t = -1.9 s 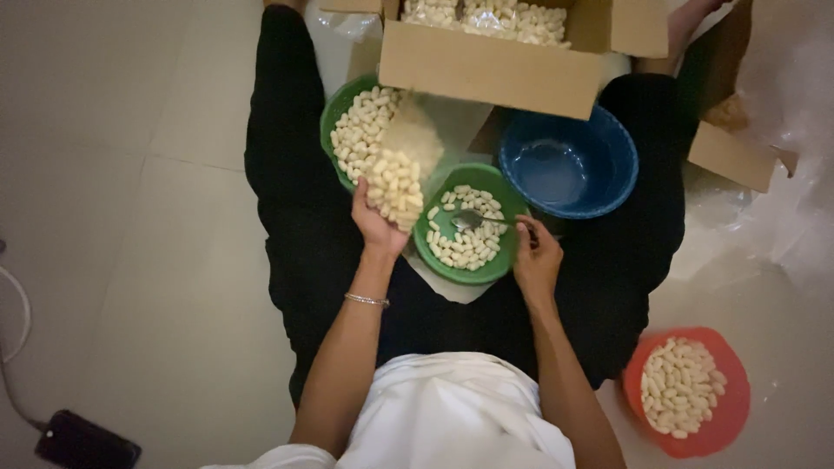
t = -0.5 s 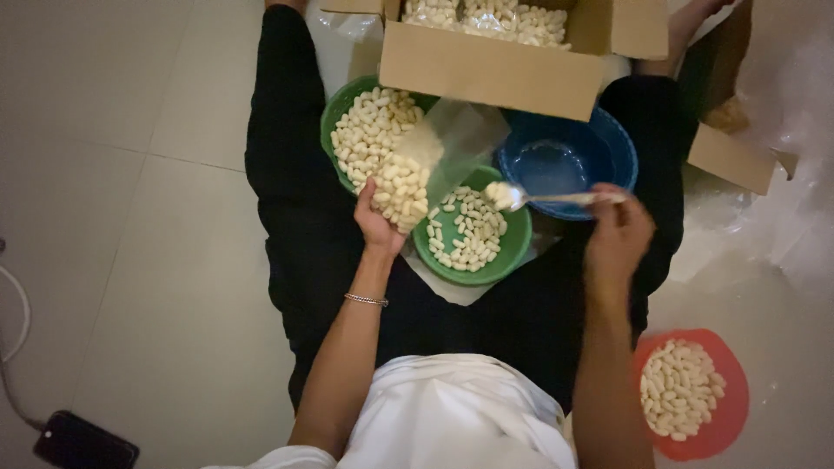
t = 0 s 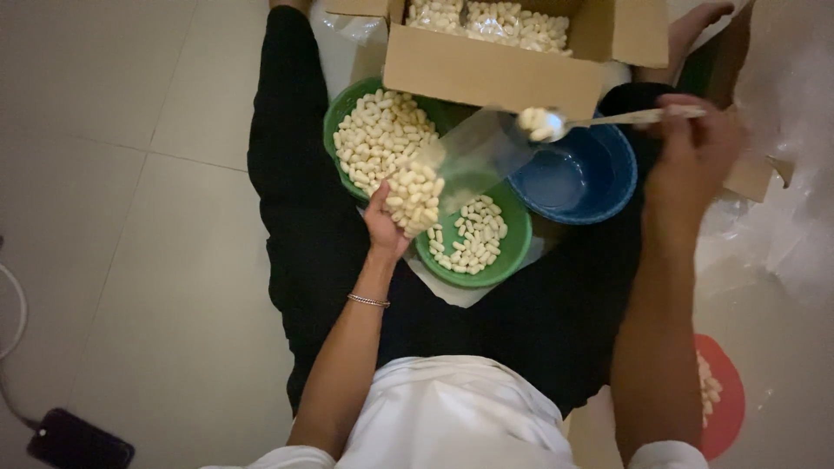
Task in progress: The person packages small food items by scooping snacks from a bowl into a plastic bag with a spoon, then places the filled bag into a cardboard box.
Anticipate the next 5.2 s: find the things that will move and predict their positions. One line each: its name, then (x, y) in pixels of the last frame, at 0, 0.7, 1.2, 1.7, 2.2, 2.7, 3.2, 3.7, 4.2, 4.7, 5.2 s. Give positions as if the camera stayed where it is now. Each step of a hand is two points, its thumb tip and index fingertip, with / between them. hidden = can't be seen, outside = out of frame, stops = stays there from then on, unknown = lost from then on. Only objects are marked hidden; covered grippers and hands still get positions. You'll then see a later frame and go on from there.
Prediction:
clear plastic bag of snacks: (433, 182) (436, 185) (432, 185) (405, 170) (417, 175) (524, 204) (499, 196) (498, 197) (522, 200) (522, 202) (518, 212)
metal spoon: (606, 120) (508, 157) (556, 133) (529, 224) (485, 249) hidden hidden hidden hidden hidden hidden
left hand: (385, 185)/(411, 168) (385, 170)/(409, 173) (386, 184)/(413, 167) (362, 183)/(387, 165) (365, 184)/(390, 159) (439, 196)/(462, 200) (486, 254)/(473, 203) (486, 247)/(474, 203) (496, 242)/(484, 202) (499, 234)/(489, 201) (487, 222)/(482, 207)
right hand: (674, 111)/(662, 104) (549, 149)/(542, 146) (611, 145)/(604, 140) (578, 217)/(575, 211) (517, 259)/(514, 250) (488, 240)/(518, 196) (490, 230)/(512, 189) (523, 207)/(522, 205) (495, 227)/(512, 215) (507, 219)/(515, 228) (506, 216)/(515, 243)

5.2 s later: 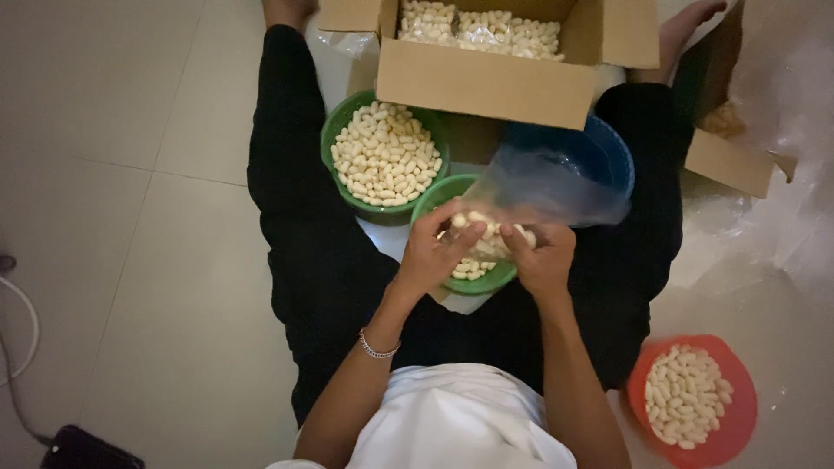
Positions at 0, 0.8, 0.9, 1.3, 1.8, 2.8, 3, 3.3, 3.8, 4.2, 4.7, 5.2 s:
clear plastic bag of snacks: (513, 216) (505, 211) (506, 211) (500, 216) (504, 219) (491, 221) (487, 224) (487, 215) (486, 219) (481, 225) (481, 244) (495, 232)
left hand: (482, 227)/(478, 212) (484, 225)/(485, 220) (483, 228)/(483, 222) (481, 230)/(478, 232) (473, 220)/(476, 220) (468, 218)/(468, 224) (457, 211)/(463, 220) (458, 208)/(457, 208) (463, 221)/(458, 206) (466, 222)/(454, 222) (461, 213)/(451, 230) (511, 256)/(481, 234)
right hand: (501, 221)/(511, 247) (507, 214)/(509, 229) (510, 215)/(508, 228) (519, 214)/(518, 233) (534, 210)/(519, 220) (487, 233)/(493, 233) (503, 227)/(510, 228) (514, 216)/(531, 203) (516, 213)/(520, 212) (509, 232)/(512, 221) (494, 240)/(496, 223) (520, 220)/(527, 211)

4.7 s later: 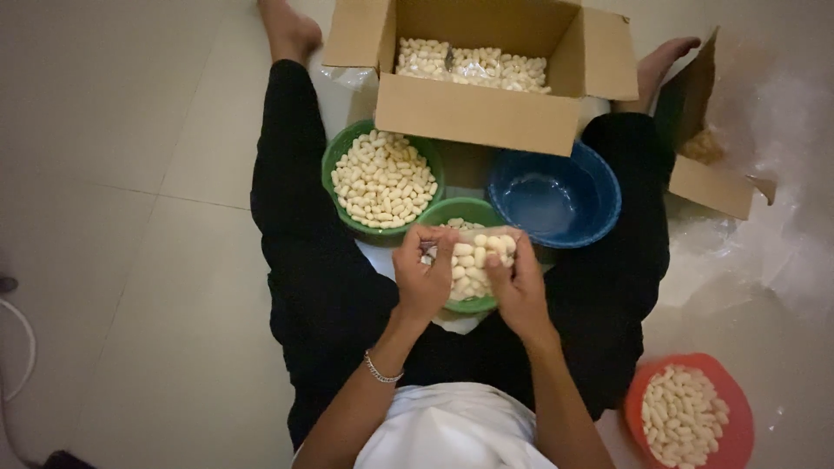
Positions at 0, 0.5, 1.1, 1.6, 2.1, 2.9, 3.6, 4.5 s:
clear plastic bag of snacks: (474, 258) (488, 247) (481, 251) (479, 252) (486, 258) (479, 254) stops
left hand: (455, 229)/(446, 245) (503, 270)/(474, 249) (498, 257)/(470, 254) (495, 282)/(471, 248) (496, 265)/(484, 257) (484, 271)/(469, 243) (478, 263)/(467, 242) (480, 252)/(470, 243)
right hand: (487, 254)/(489, 239) (511, 235)/(518, 227) (513, 231)/(504, 256) (517, 229)/(507, 245) (526, 228)/(515, 257) (507, 228)/(495, 246) (495, 235)/(494, 238) (504, 231)/(497, 237)

